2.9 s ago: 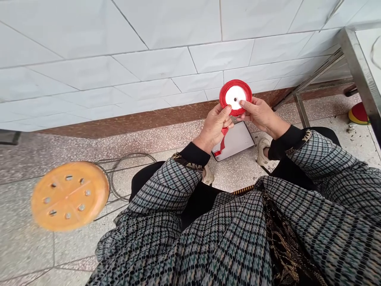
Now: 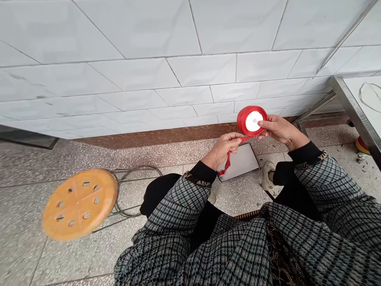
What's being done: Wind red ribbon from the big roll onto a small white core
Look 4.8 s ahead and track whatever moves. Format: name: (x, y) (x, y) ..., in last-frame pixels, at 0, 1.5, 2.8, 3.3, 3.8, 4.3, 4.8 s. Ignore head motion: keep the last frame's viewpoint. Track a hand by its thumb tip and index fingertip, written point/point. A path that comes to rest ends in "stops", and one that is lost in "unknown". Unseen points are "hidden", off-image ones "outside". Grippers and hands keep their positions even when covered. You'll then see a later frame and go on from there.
red ribbon roll with white core: (252, 122) (245, 126) (251, 138) (253, 140) (250, 136) (250, 125) (252, 135)
left hand: (244, 140)/(244, 138) (241, 129)/(237, 133) (245, 146)/(244, 140) (244, 146)/(247, 142) (247, 140)/(245, 138) (244, 139)/(245, 134) (243, 145)/(246, 136)
right hand: (256, 123)/(255, 125) (246, 128)/(248, 129) (256, 143)/(251, 137) (256, 144)/(253, 140) (254, 140)/(248, 135) (252, 130)/(251, 128) (255, 139)/(250, 135)

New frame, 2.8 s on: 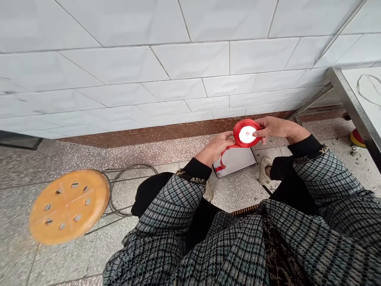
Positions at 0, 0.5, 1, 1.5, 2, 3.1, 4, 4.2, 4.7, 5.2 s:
red ribbon roll with white core: (247, 133) (249, 135) (245, 132) (245, 120) (247, 130) (247, 120) (243, 128) (239, 122) (247, 125) (248, 130)
left hand: (240, 142)/(240, 135) (239, 142)/(242, 137) (242, 136)/(241, 134) (239, 134)/(240, 129) (238, 141)/(241, 132) (238, 139)/(240, 135) (239, 131)/(237, 134) (235, 126)/(230, 133) (233, 138)/(236, 131) (234, 140)/(237, 132)
right hand: (252, 138)/(247, 133) (252, 140)/(249, 136) (249, 135)/(244, 130) (247, 125)/(246, 123) (250, 135)/(245, 130) (248, 126)/(250, 125) (247, 131)/(245, 128) (239, 129)/(241, 126) (249, 133)/(246, 127) (253, 138)/(246, 131)

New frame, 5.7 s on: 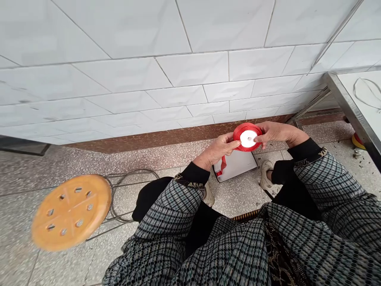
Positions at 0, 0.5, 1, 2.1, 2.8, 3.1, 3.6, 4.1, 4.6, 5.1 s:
red ribbon roll with white core: (248, 137) (239, 125) (246, 129) (237, 123) (238, 122) (236, 122) (240, 121) (244, 128) (247, 140) (238, 124)
left hand: (244, 142)/(245, 138) (235, 130)/(234, 132) (236, 141)/(238, 133) (236, 129)/(231, 134) (238, 130)/(234, 134) (236, 129)/(232, 134) (237, 137)/(238, 132) (237, 141)/(237, 135) (243, 143)/(242, 141) (234, 128)/(230, 133)
right hand: (253, 144)/(244, 137) (240, 131)/(242, 130) (249, 134)/(249, 132) (239, 128)/(241, 128) (241, 126)/(241, 127) (240, 126)/(240, 127) (244, 124)/(244, 125) (248, 132)/(246, 129) (252, 142)/(247, 139) (239, 129)/(241, 129)

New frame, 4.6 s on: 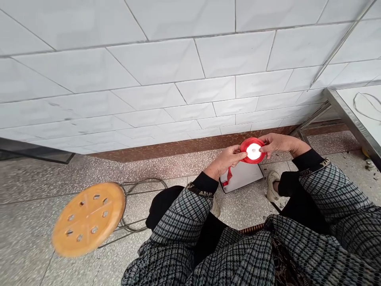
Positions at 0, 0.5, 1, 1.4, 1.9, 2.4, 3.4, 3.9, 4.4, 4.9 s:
red ribbon roll with white core: (253, 150) (244, 136) (253, 135) (254, 137) (256, 149) (254, 151) (255, 148) (246, 135) (252, 131) (254, 141)
left hand: (250, 154)/(248, 151) (241, 140)/(237, 144) (240, 150)/(241, 143) (244, 150)/(245, 146) (246, 155)/(248, 149) (249, 154)/(248, 152) (249, 159)/(250, 151) (243, 143)/(240, 144) (246, 148)/(246, 141) (244, 153)/(247, 145)
right hand: (258, 153)/(253, 150) (245, 141)/(247, 140) (255, 139)/(255, 138) (257, 141)/(257, 139) (262, 154)/(258, 149) (260, 154)/(254, 149) (260, 153)/(255, 149) (248, 142)/(249, 140) (255, 137)/(255, 136) (257, 147)/(256, 143)

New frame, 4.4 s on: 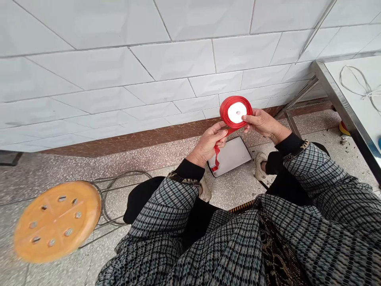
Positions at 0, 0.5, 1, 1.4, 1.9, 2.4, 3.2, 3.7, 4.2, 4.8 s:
red ribbon roll with white core: (236, 112) (239, 123) (236, 127) (231, 116) (239, 126) (231, 119) (239, 125) (232, 119) (238, 117) (239, 128)
left hand: (230, 132)/(230, 124) (229, 137)/(231, 129) (232, 131)/(230, 130) (228, 124)/(227, 129) (229, 141)/(234, 127) (229, 126)/(227, 127) (229, 139)/(232, 127) (229, 127)/(228, 127) (226, 134)/(227, 124) (234, 135)/(235, 131)
right hand: (238, 118)/(239, 118) (242, 130)/(241, 126) (240, 129)/(238, 126) (232, 121)/(234, 121) (241, 130)/(240, 126) (232, 124)/(233, 122) (242, 131)/(241, 127) (233, 124)/(235, 123) (239, 124)/(240, 120) (243, 136)/(240, 131)

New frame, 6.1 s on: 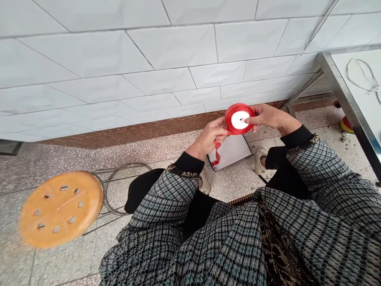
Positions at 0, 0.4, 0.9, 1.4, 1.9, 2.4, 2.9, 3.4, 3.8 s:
red ribbon roll with white core: (240, 119) (237, 116) (241, 110) (242, 117) (242, 118) (240, 121) (230, 111) (241, 105) (239, 113)
left hand: (229, 133)/(233, 120) (232, 121)/(231, 121) (231, 126)/(232, 119) (234, 127)/(235, 126) (233, 128)/(233, 126) (235, 127)/(233, 124) (226, 114)/(223, 122) (227, 125)/(227, 120) (223, 128)/(228, 118)
right hand: (241, 125)/(241, 120) (237, 120)/(237, 117) (242, 115)/(241, 113) (242, 125)/(242, 121) (244, 126)/(244, 120) (242, 127)/(240, 122) (232, 117)/(233, 117) (241, 108)/(240, 108) (240, 119)/(241, 117)

